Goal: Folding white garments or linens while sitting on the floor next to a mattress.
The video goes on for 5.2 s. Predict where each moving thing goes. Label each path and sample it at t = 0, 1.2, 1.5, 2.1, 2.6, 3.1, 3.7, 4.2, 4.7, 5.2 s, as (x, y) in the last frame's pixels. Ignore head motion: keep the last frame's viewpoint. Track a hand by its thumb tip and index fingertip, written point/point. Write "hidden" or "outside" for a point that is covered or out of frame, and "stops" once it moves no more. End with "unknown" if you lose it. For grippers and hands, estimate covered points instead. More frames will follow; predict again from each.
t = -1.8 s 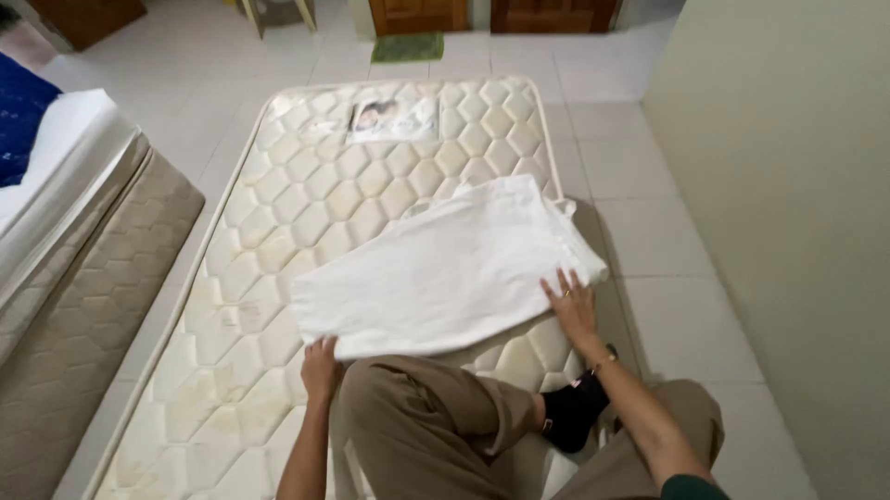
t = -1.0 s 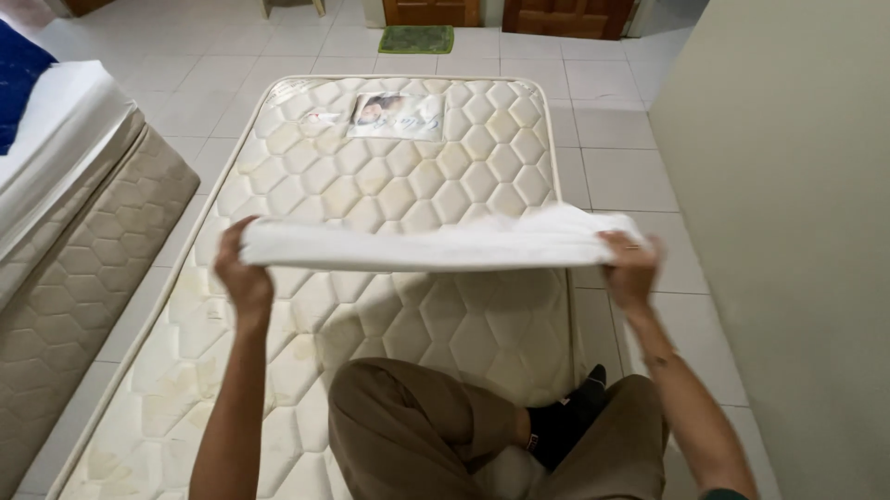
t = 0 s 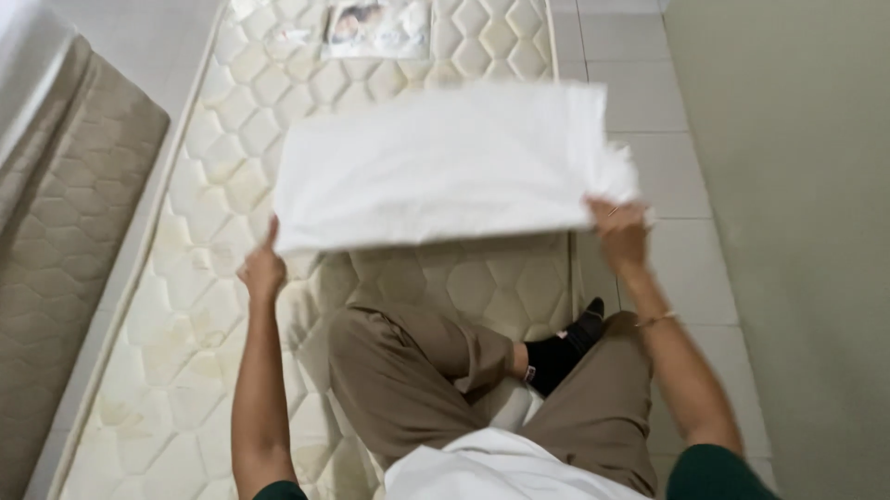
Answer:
white folded fitted sheet: (452, 167) (441, 217) stops
left hand: (271, 258)/(274, 219) (398, 233)/(373, 211) (441, 205)/(430, 182) (434, 179)/(419, 158) (428, 204)/(420, 183) (343, 285)/(320, 269) (334, 267)/(309, 254) (422, 278)/(442, 248) (373, 303)/(395, 257) (372, 321)/(399, 284)
right hand: (596, 207)/(589, 199) (495, 234)/(496, 215) (470, 196)/(468, 174) (477, 186)/(478, 168) (491, 184)/(493, 162) (557, 253)/(568, 231) (567, 281)/(561, 252) (532, 284)/(489, 259) (580, 260)/(530, 246) (565, 283)/(546, 263)

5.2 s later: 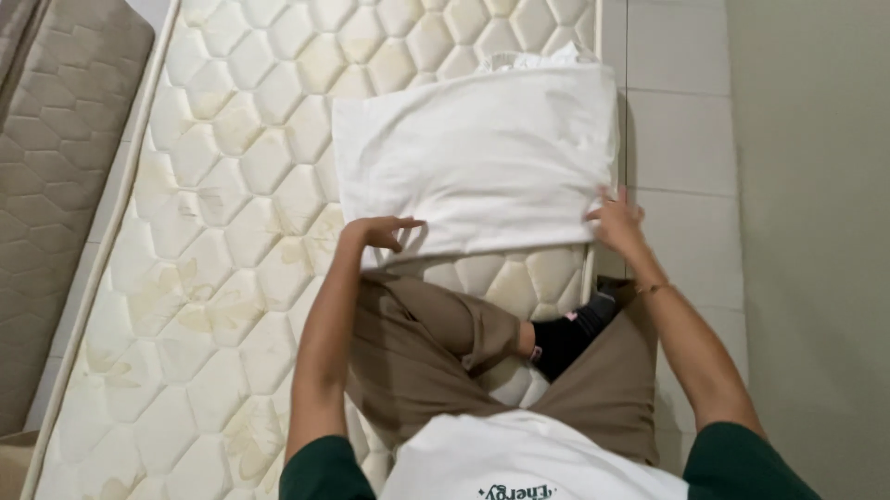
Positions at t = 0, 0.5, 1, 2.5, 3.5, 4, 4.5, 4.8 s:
white folded fitted sheet: (480, 164) (480, 164) (480, 164) (515, 172) (513, 166) (517, 174) (528, 172) (522, 177)
left hand: (393, 256)/(422, 220) (422, 164)/(415, 139) (411, 140)/(390, 117) (385, 253)/(373, 242) (375, 228)/(359, 224) (397, 263)/(380, 259) (392, 234)/(389, 245) (367, 219)/(371, 226)
right hand: (597, 231)/(579, 209) (435, 193)/(425, 167) (416, 178)/(412, 149) (579, 243)/(559, 213) (616, 238)/(611, 211) (622, 237)/(624, 197) (637, 237)/(626, 205) (652, 233)/(637, 213)

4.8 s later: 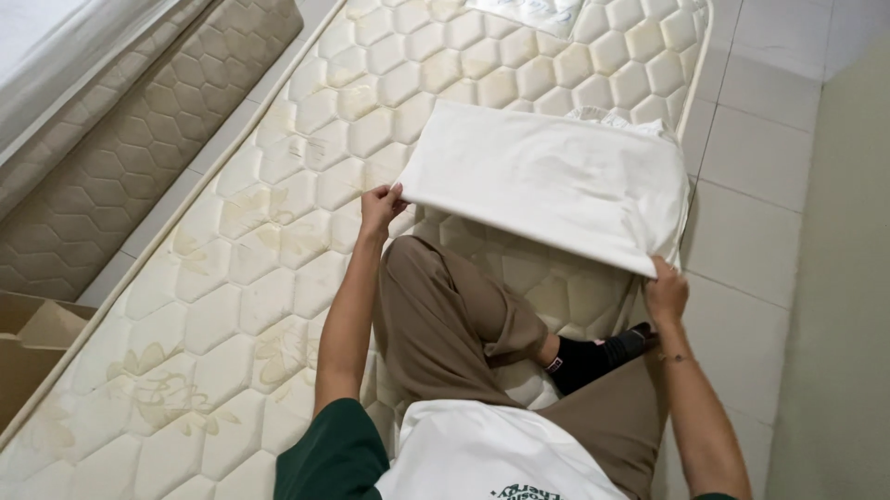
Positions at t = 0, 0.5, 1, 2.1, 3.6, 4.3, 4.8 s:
white folded fitted sheet: (549, 183) (536, 184) (532, 186) (507, 183) (517, 167) (523, 168) (533, 194)
left hand: (401, 184)/(403, 192) (421, 210)/(400, 197) (389, 143)/(391, 137) (345, 221)/(340, 213) (534, 249)/(554, 219) (514, 235)/(529, 209) (521, 270)/(531, 254)
right hand: (662, 277)/(652, 255) (642, 285)/(640, 246) (681, 299)/(670, 287) (601, 254)/(612, 250) (631, 272)/(642, 273) (619, 234)/(631, 222) (659, 293)/(665, 286)

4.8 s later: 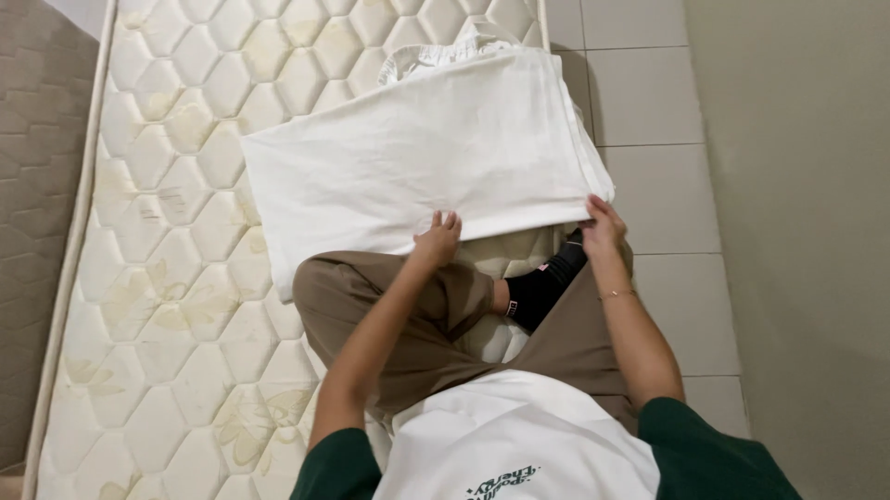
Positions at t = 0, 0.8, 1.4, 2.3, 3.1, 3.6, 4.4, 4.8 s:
white folded fitted sheet: (431, 160) (415, 175) stops
left hand: (454, 237)/(457, 216) (449, 184)/(428, 146) (445, 148)/(426, 119) (436, 113)/(420, 89) (364, 165)/(352, 140) (416, 159)/(397, 132) (303, 181)/(254, 170) (294, 192)/(251, 176)
right hand: (588, 204)/(591, 195) (473, 170)/(473, 138) (476, 138)/(483, 105) (482, 108)/(491, 83) (513, 140)/(515, 111) (480, 151)/(487, 126) (454, 130)/(460, 98) (456, 126)/(463, 96)

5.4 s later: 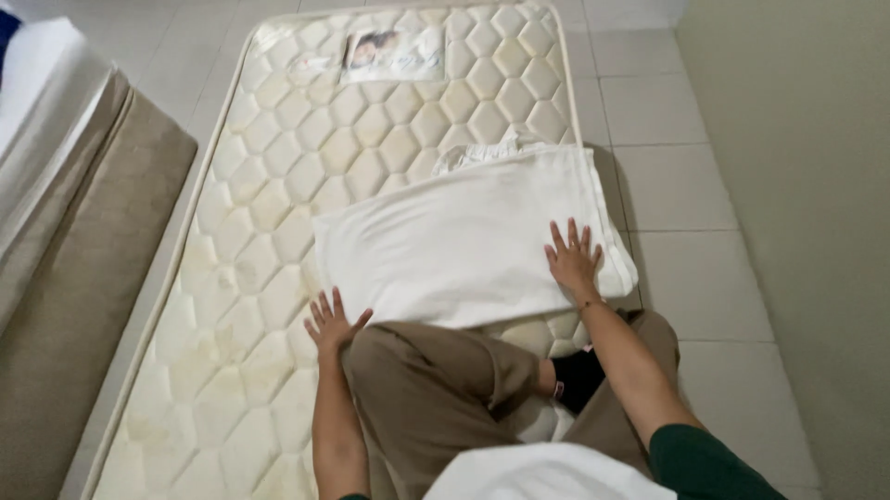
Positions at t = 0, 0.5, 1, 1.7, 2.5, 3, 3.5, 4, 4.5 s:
left hand: (372, 311)/(331, 286) (360, 322)/(333, 303) (330, 347)/(305, 336) (314, 329)/(294, 311) (373, 242)/(353, 228) (414, 244)/(404, 225) (410, 264)/(390, 249) (462, 254)/(449, 232) (484, 254)/(479, 232)
right hand: (544, 247)/(552, 222) (484, 328)/(470, 304) (565, 306)/(547, 288) (361, 328)/(346, 301) (511, 204)/(514, 183) (484, 215)/(491, 189) (555, 261)/(560, 238) (517, 271)/(520, 246) (511, 251)/(514, 223)

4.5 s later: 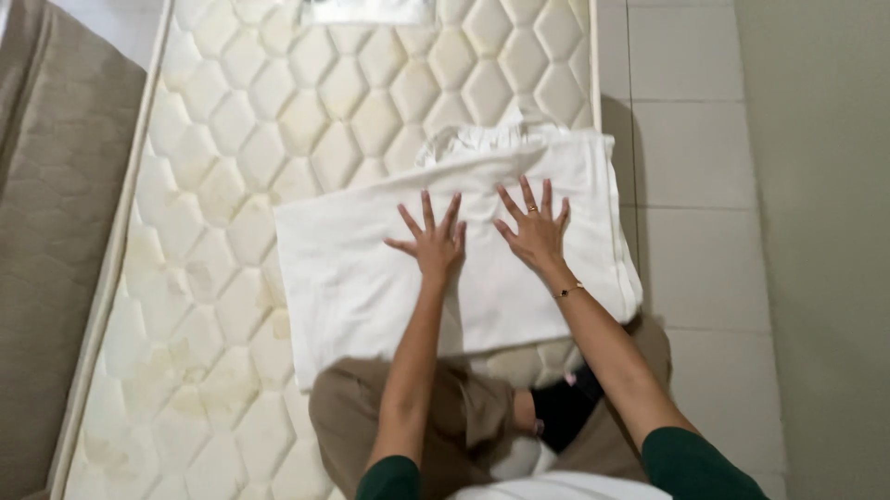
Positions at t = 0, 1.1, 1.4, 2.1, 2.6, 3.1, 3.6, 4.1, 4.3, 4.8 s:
left hand: (463, 223)/(458, 195) (445, 232)/(439, 205) (429, 246)/(417, 221) (376, 244)/(344, 233) (378, 253)/(339, 246) (370, 237)/(326, 215) (369, 206)/(316, 181) (355, 186)/(309, 165) (357, 215)/(329, 187) (339, 261)/(309, 244)
right hand: (495, 222)/(500, 187) (515, 208)/(521, 174) (535, 233)/(535, 202) (554, 256)/(555, 226) (478, 266)/(472, 233) (418, 271)/(408, 228) (395, 255)/(377, 217) (393, 242)/(377, 201) (402, 243)/(388, 205) (441, 276)/(431, 243)

